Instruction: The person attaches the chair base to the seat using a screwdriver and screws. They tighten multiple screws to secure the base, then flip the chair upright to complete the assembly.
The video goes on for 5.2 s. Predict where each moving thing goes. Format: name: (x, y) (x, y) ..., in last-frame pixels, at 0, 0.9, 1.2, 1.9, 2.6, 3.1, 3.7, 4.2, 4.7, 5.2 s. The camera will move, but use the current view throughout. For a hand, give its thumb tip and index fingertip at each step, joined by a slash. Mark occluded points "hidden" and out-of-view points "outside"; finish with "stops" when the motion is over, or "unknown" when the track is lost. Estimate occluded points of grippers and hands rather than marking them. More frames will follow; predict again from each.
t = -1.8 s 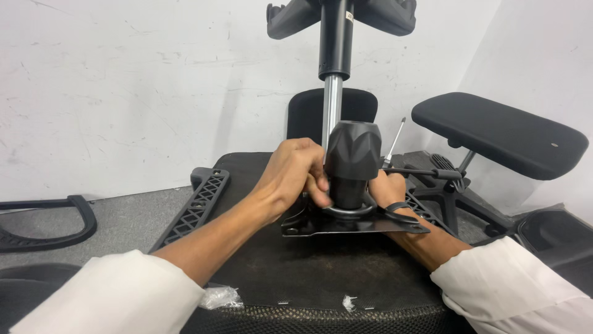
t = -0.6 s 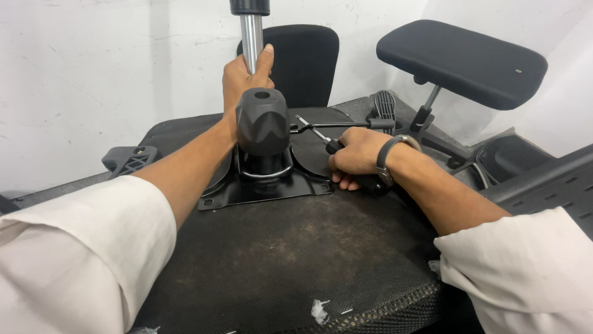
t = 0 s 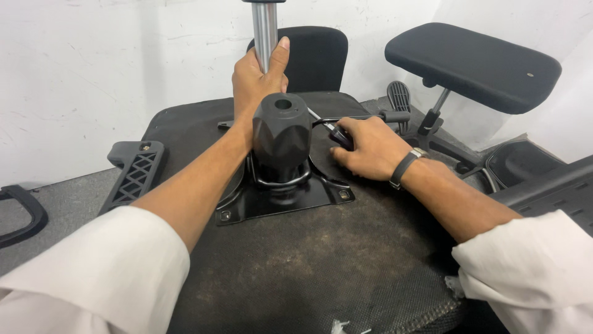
chair base with black mounting plate and gas cylinder: (280, 133) (286, 136) (293, 130) (274, 126) (287, 126) (286, 126) (289, 127) (289, 125) (288, 126) (291, 132)
black-handled screwdriver: (339, 136) (340, 134) (345, 131) (346, 142) (346, 143) (347, 147) (348, 147) (347, 146) (389, 159) (380, 100)
left hand: (287, 40)/(277, 71) (288, 33)/(281, 68) (296, 30)/(287, 63) (282, 42)/(278, 69) (290, 44)/(277, 82) (291, 43)/(277, 78) (291, 44)/(276, 82) (293, 43)/(284, 74) (286, 42)/(284, 47) (320, 16)/(314, 33)
right hand: (334, 149)/(337, 138) (334, 146)/(340, 135) (341, 144)/(338, 135) (340, 151)/(343, 148) (329, 156)/(343, 157) (328, 164)/(342, 165) (328, 166)/(342, 165) (329, 165)/(342, 165) (357, 157)/(376, 174) (375, 72)/(364, 93)

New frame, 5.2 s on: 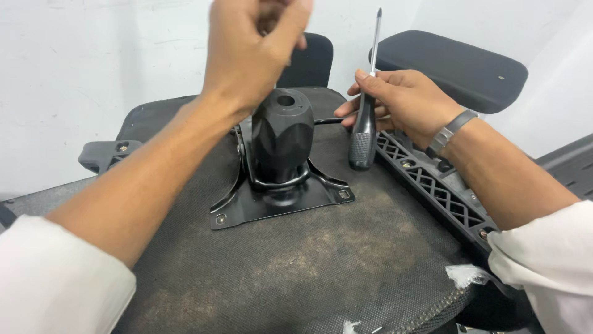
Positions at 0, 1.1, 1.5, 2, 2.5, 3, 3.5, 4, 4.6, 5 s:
black-handled screwdriver: (368, 102) (514, 164) (516, 180) (516, 178) (492, 116) (343, 33) (226, 43) (251, 93) (248, 101) (248, 101)
silver screw with washer: hidden hidden hidden hidden hidden (335, 75) (317, 96) (224, 182) (210, 214) (210, 220)
left hand: (305, 11)/(299, 29) (497, 197)/(480, 200) (504, 206)/(484, 204) (502, 204)/(485, 206) (471, 145)/(458, 150) (369, 2)/(366, 38) (242, 108)/(230, 88) (247, 139)/(244, 129) (248, 142)/(240, 134) (248, 143)/(239, 135)
right hand: (363, 73)/(351, 95) (510, 217)/(491, 207) (454, 289)/(449, 278) (449, 274)/(447, 271) (534, 92)/(523, 91) (347, 75)/(345, 67) (333, 101)/(328, 81) (248, 186)/(232, 169) (223, 211)/(208, 204) (223, 214)/(204, 209)

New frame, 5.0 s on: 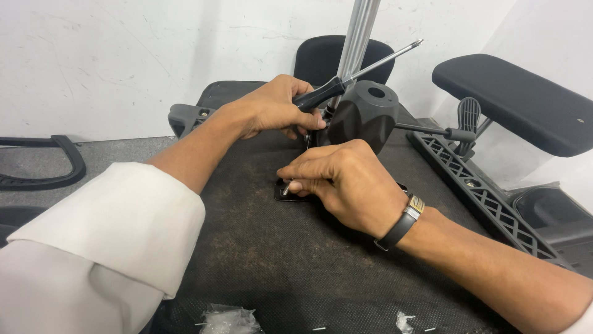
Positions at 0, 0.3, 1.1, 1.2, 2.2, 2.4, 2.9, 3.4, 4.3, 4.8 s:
black-handled screwdriver: (333, 87) (332, 88) (333, 88) (333, 88) (333, 88) (333, 88) (316, 48) outside (320, 24) (349, 8)
left hand: (323, 127)/(316, 118) (323, 127)/(315, 119) (322, 126)/(316, 119) (322, 126)/(316, 119) (323, 126)/(316, 118) (321, 127)/(314, 114) (285, 57)/(311, 76) (245, 16)/(270, 62) (300, 137)/(293, 153) (287, 177)/(290, 173)
right hand: (298, 185)/(282, 177) (290, 185)/(278, 176) (289, 189)/(283, 173) (290, 186)/(282, 173) (278, 186)/(285, 178) (278, 190)/(297, 179) (353, 40)/(349, 10) (315, 21)/(325, 21) (319, 45)/outside (336, 38)/outside

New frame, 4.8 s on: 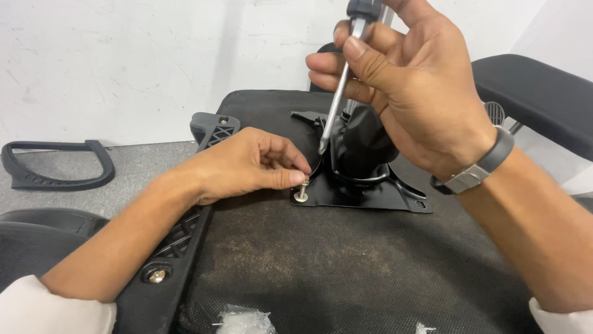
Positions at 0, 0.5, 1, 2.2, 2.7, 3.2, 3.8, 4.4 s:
black-handled screwdriver: (361, 19) (351, 52) (322, 69) (324, 79) (322, 75) (319, 75) (326, 74) (319, 70)
left hand: (303, 180)/(305, 176) (307, 191)/(309, 185) (308, 191)/(311, 185) (309, 190)/(308, 187) (309, 187)/(309, 183) (310, 187)/(308, 181) (313, 181)/(309, 182) (315, 165)/(308, 167)
right hand: (349, 47)/outside (349, 14)/(321, 13) (313, 60)/(316, 55) (315, 70)/(310, 37) (312, 85)/(312, 56) (307, 86)/(303, 64) (310, 86)/(308, 61) (320, 83)/(304, 46)

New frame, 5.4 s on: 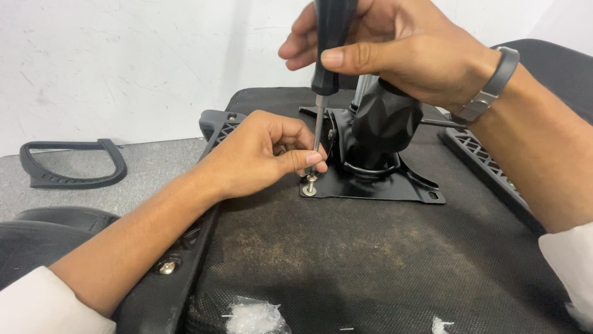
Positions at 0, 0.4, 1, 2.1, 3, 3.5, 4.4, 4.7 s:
black-handled screwdriver: (326, 67) (329, 68) (324, 68) (328, 68) (324, 63) (309, 63) (314, 64) (320, 66)
left hand: (319, 156)/(315, 165) (318, 164)/(309, 165) (323, 162)/(320, 163) (320, 154)/(324, 158) (323, 161)/(317, 161) (319, 151)/(314, 158) (319, 152)/(320, 158) (320, 156)/(314, 152)
right hand: (322, 71)/(306, 43) (325, 74)/(317, 48) (322, 72)/(306, 38) (328, 75)/(313, 48) (323, 81)/(305, 52) (322, 82)/(298, 56) (320, 73)/(302, 51) (317, 83)/(303, 57)

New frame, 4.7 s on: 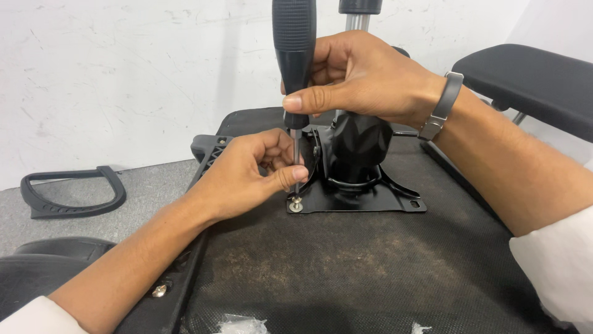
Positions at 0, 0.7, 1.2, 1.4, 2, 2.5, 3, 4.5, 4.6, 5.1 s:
left hand: (305, 174)/(299, 170) (301, 169)/(303, 172) (302, 168)/(302, 173) (304, 178)/(299, 176) (302, 176)/(296, 179) (301, 174)/(296, 181) (305, 177)/(303, 183) (305, 174)/(291, 175) (305, 169)/(296, 175) (304, 169)/(297, 175)
right hand: (293, 109)/(280, 85) (297, 103)/(280, 76) (295, 111)/(279, 84) (291, 118)/(286, 91) (286, 115)/(280, 84) (288, 124)/(279, 95) (289, 123)/(284, 97) (291, 119)/(284, 92) (291, 115)/(279, 87) (291, 112)/(271, 72)

